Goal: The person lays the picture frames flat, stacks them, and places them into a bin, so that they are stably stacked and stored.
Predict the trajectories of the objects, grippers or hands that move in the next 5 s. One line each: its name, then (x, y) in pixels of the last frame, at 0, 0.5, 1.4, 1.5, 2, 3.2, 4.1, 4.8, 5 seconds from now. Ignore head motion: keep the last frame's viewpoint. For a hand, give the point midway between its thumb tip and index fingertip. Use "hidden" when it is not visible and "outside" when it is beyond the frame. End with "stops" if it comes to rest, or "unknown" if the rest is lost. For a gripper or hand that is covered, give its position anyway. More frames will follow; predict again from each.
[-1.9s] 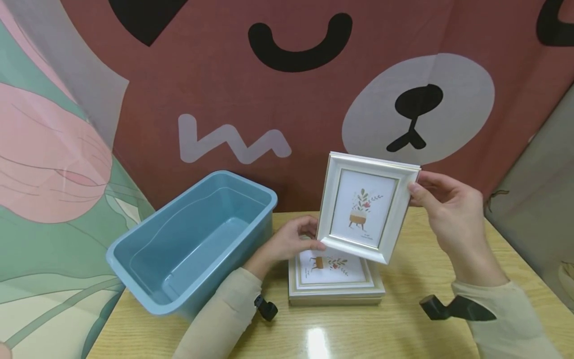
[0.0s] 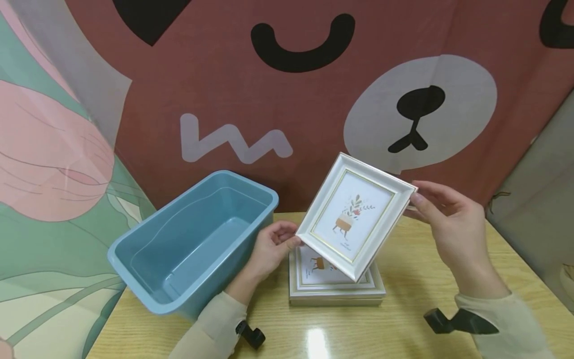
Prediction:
white picture frame with floral print: (356, 215) (352, 216) (349, 218) (348, 219) (348, 225) (341, 236) (338, 247) (336, 254) (336, 255)
left hand: (302, 236) (294, 228) (290, 222) (290, 221) (290, 221) (293, 220) (293, 226) (293, 232) (293, 233)
right hand: (413, 190) (413, 199) (412, 217) (410, 221) (410, 232) (400, 260) (392, 273) (388, 282) (387, 284)

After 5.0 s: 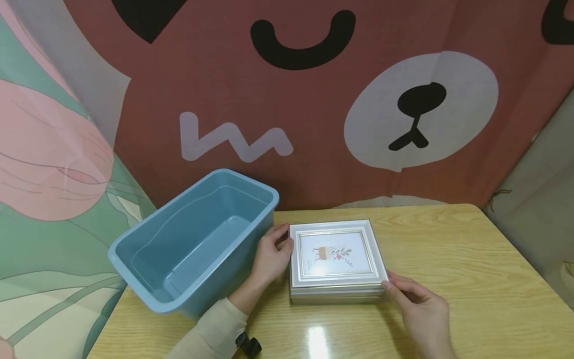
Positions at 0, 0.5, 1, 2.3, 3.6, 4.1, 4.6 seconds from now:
left hand: (293, 232) (293, 232) (287, 233) (290, 261) (288, 254) (288, 252) (289, 248)
right hand: (388, 282) (387, 283) (390, 272) (384, 262) (383, 255) (381, 254) (379, 246)

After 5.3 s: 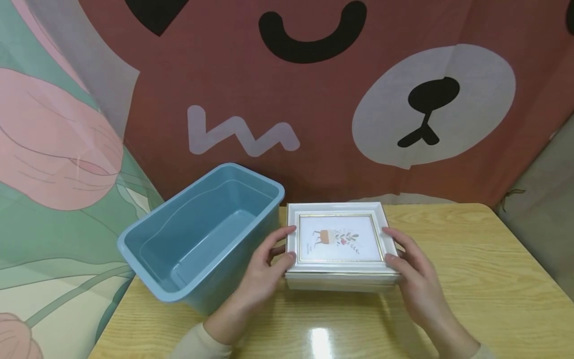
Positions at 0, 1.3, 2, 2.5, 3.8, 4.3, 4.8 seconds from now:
white picture frame with floral print: (340, 237) (340, 217) (341, 201) (336, 187) (297, 166) (277, 166) (249, 171)
stack of white picture frames: (342, 283) (342, 268) (344, 254) (339, 240) (302, 219) (283, 218) (257, 219)
left hand: (298, 240) (290, 220) (284, 201) (276, 184) (235, 165) (216, 165) (190, 175)
right hand: (388, 241) (396, 222) (401, 201) (397, 184) (355, 154) (332, 152) (305, 156)

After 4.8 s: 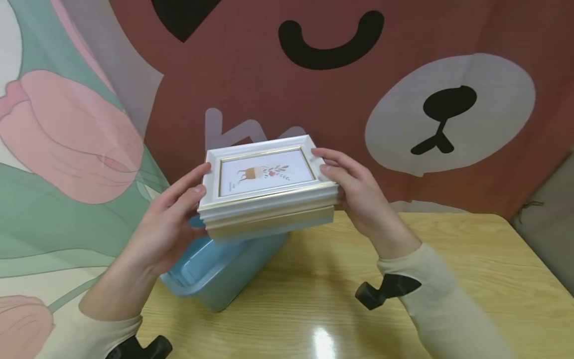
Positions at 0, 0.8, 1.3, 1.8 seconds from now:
white picture frame with floral print: (265, 173) (228, 180) (220, 183) (211, 189)
stack of white picture frames: (270, 219) (239, 220) (234, 223) (228, 224)
left hand: (208, 174) (175, 188) (168, 196) (165, 205)
right hand: (319, 160) (279, 158) (266, 159) (253, 163)

